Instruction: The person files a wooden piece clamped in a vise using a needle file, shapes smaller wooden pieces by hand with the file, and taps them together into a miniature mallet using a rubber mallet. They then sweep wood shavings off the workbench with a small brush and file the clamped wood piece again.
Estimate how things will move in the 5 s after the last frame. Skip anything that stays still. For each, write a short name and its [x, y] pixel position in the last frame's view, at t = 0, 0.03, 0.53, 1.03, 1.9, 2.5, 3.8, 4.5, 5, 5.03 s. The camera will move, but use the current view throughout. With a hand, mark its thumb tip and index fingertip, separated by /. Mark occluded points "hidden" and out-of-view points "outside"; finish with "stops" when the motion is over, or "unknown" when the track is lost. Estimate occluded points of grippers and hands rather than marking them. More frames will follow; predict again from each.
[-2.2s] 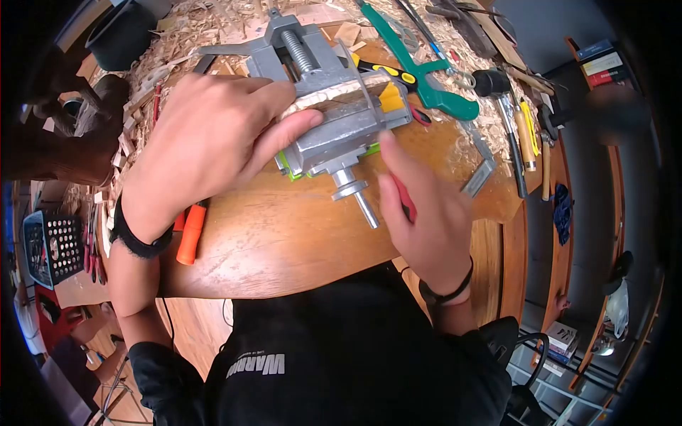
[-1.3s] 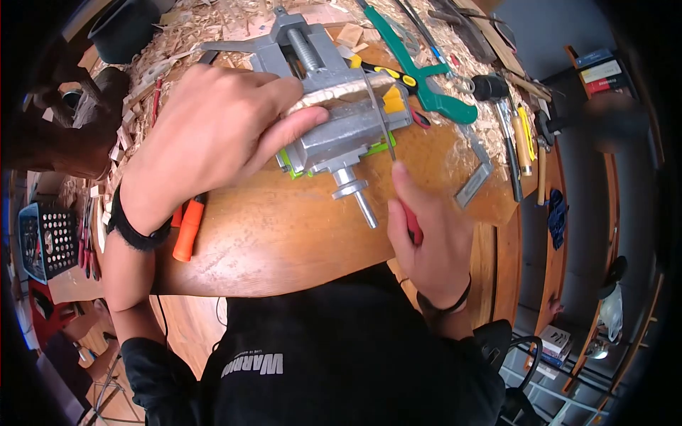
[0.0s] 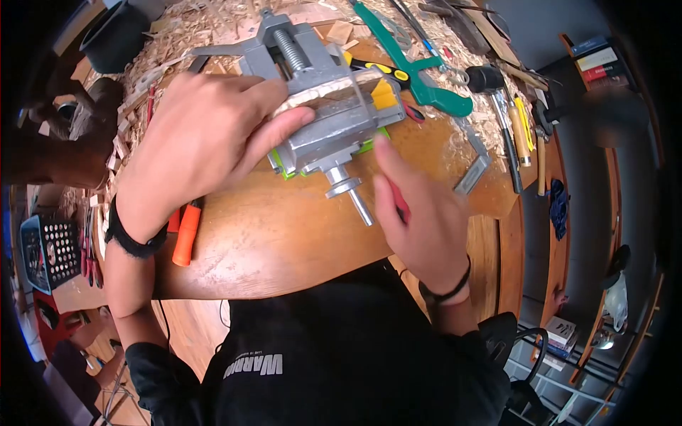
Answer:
red-handled flat needle file: [377, 132] [369, 117] [366, 107] [379, 126] [383, 162] [377, 157] [377, 171] [371, 169] [416, 163] [418, 163]
right hand: [381, 190]/[381, 139] [378, 179]/[375, 132] [371, 171]/[368, 128] [387, 180]/[387, 139] [386, 205]/[393, 171] [375, 201]/[381, 162] [393, 224]/[392, 183] [381, 225]/[382, 186] [416, 200]/[423, 163] [421, 199]/[429, 161]

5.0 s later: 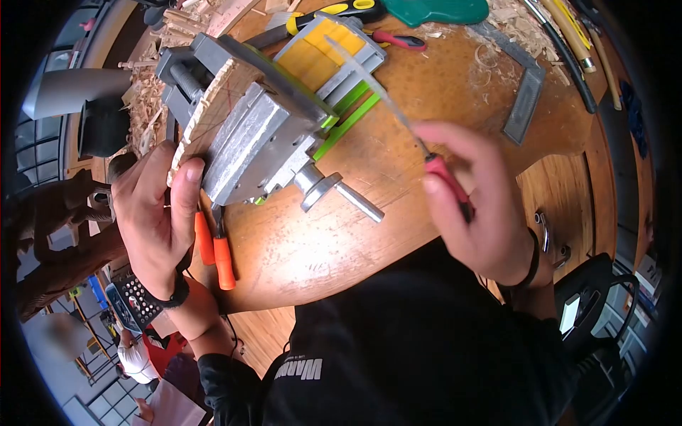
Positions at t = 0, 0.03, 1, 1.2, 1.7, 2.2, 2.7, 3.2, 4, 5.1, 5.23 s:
red-handled flat needle file: [405, 124] [407, 124] [330, 156] [320, 148] [304, 145] [285, 142] outside outside outside [48, 219] hidden
left hand: [198, 159]/[176, 173] [198, 158]/[176, 173] [204, 162]/[176, 183] [199, 165]/[173, 185] [198, 168]/[176, 185] [200, 168]/[176, 187] [75, 187]/[84, 191] [93, 196]/[91, 195] [105, 314]/[104, 305] [87, 249]/[156, 230] [22, 270]/[51, 241]
right hand: [427, 177]/[412, 122] [432, 176]/[419, 116] [387, 203]/[325, 167] [375, 199]/[305, 168] [363, 201]/[280, 164] [351, 205]/[267, 160] unknown

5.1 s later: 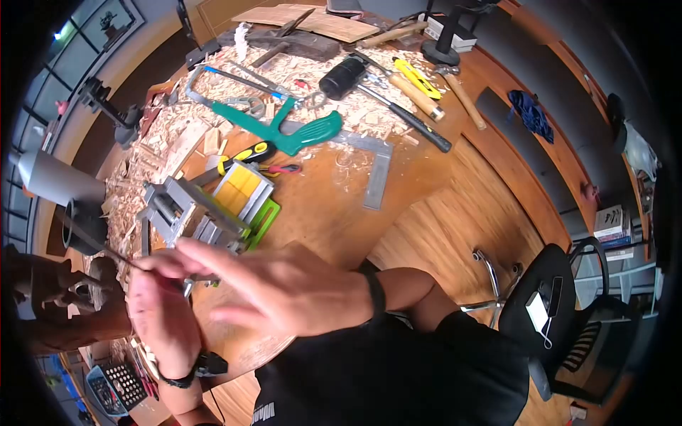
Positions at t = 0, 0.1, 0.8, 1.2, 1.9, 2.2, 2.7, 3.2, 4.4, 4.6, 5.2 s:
red-handled flat needle file: [115, 256] [67, 254] [88, 263] [87, 264] [87, 267] [88, 270] [75, 285] [65, 307] [62, 317] [62, 315] [65, 304]
left hand: [140, 273]/[171, 273] [82, 276]/[113, 267] [78, 293]/[82, 297] [78, 297]/[82, 301] [77, 297]/[82, 301] [82, 298]/[83, 304] [75, 309]/[74, 315] [68, 326]/[70, 334] [68, 341]/[70, 343] [69, 341]/[70, 342] [67, 335]/[71, 339]
right hand: [226, 296]/[197, 231] [278, 231]/[279, 212] [420, 104]/[423, 116] [443, 103]/[437, 114] [328, 170]/[339, 178] [356, 144]/[355, 150] [296, 148]/[305, 152] [276, 148]/[295, 151] [257, 213]/[211, 193] [252, 217]/[208, 199] [253, 256]/[204, 225]

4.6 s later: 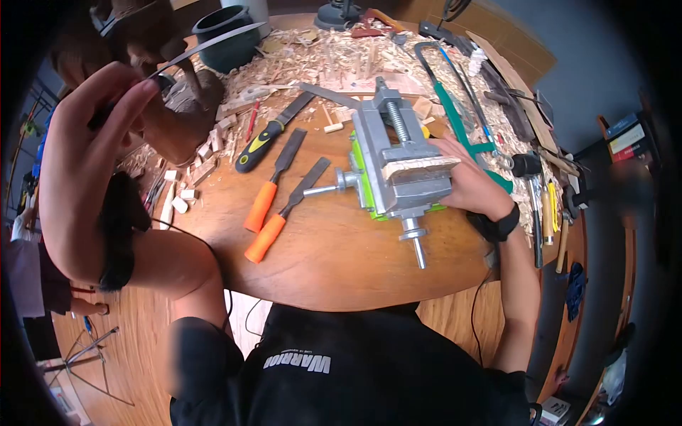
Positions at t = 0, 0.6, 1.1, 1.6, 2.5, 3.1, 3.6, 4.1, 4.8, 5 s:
red-handled flat needle file: [179, 59] [186, 58] [196, 63] [211, 67] [228, 69] [232, 66] [232, 67] [231, 67] [224, 70] [224, 72]
small yellow and black brush: [445, 164] [445, 164] [443, 164] [434, 149] [493, 162] [472, 168] [525, 175] [467, 258] [480, 255] [519, 192]
left hand: [147, 92]/[138, 96] [145, 85]/[140, 97] [151, 89]/[143, 97] [167, 89]/[157, 94] [186, 97]/[177, 86] [182, 86]/[170, 97] [186, 92]/[177, 91] [184, 102]/[179, 75] [161, 107]/[175, 83] [142, 120]/[171, 76]
right hand: [432, 196]/[419, 151] [411, 222]/[407, 165] [462, 168]/[458, 165] [447, 172]/[453, 160] [517, 163]/[512, 152] [495, 158]/[488, 150] [559, 203]/[554, 181] [532, 267]/[525, 262] [537, 254]/[538, 235] [562, 223]/[562, 199]

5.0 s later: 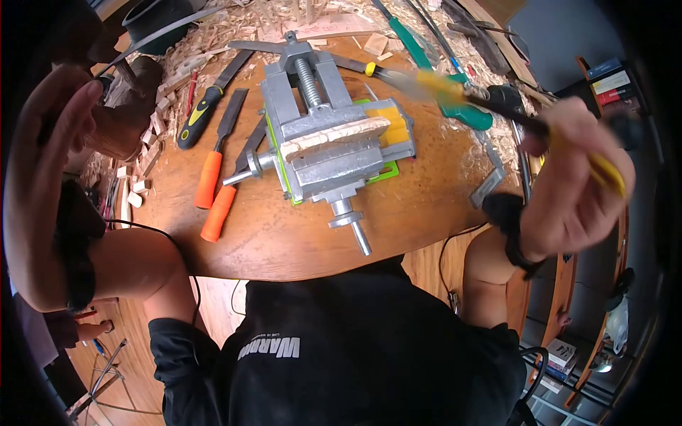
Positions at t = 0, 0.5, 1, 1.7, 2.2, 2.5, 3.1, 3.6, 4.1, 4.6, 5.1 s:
red-handled flat needle file: [126, 53] [147, 51] [146, 52] [145, 54] outside outside [463, 81] [386, 176] [387, 181] [377, 171] [367, 148]
small yellow and black brush: [501, 110] [502, 85] [443, 46] [453, 38] [418, 80] stops
left hand: [58, 134]/[77, 79] [86, 134]/[108, 68] [103, 98]/[104, 67] [100, 95]/[98, 75] [182, 3]/outside outside [316, 102]/[304, 77] [290, 156]/[265, 139] [288, 160]/[258, 145] stops
right hand: [569, 152]/[565, 117] [559, 114]/[546, 77] [470, 17]/[448, 8] [473, 21]/[463, 17] [438, 81]/[421, 50] [364, 57]/[328, 11] [462, 133]/[447, 106] [390, 216]/[398, 185] [385, 215]/[397, 175] [387, 212]/[379, 174] [377, 196]/[374, 151]

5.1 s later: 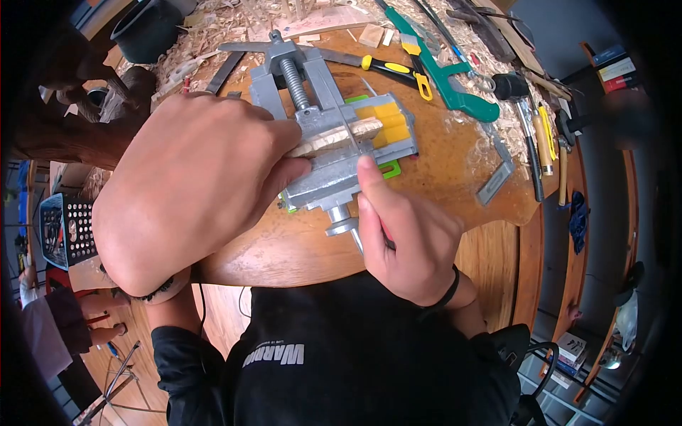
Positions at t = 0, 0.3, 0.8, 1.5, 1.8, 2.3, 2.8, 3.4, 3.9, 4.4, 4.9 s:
red-handled flat needle file: [359, 152] [364, 170] [355, 151] [430, 137] [431, 140] stops
red-handled thin needle file: [384, 104] [384, 104] [384, 104] [384, 104] [407, 138] [480, 97] [487, 126] [448, 150] [437, 172] stops
left hand: [279, 168]/[248, 156] [284, 167]/[251, 159] [284, 163]/[251, 157] [293, 160]/[258, 158] [291, 162]/[257, 158] [287, 165]/[253, 159] [283, 167]/[251, 159] [270, 168]/[250, 173] [255, 246]/[211, 224] [240, 318]/[221, 313] [271, 300]/[260, 280]
right hand: [374, 201]/[365, 157] [377, 217]/[367, 177] [379, 205]/[367, 164] [438, 156]/[443, 131] [417, 154]/[425, 135] [487, 135]/[492, 126] [513, 154]/[491, 113] [451, 176]/[439, 164] [437, 204]/[429, 192] [440, 201]/[429, 191] [434, 204]/[429, 188]

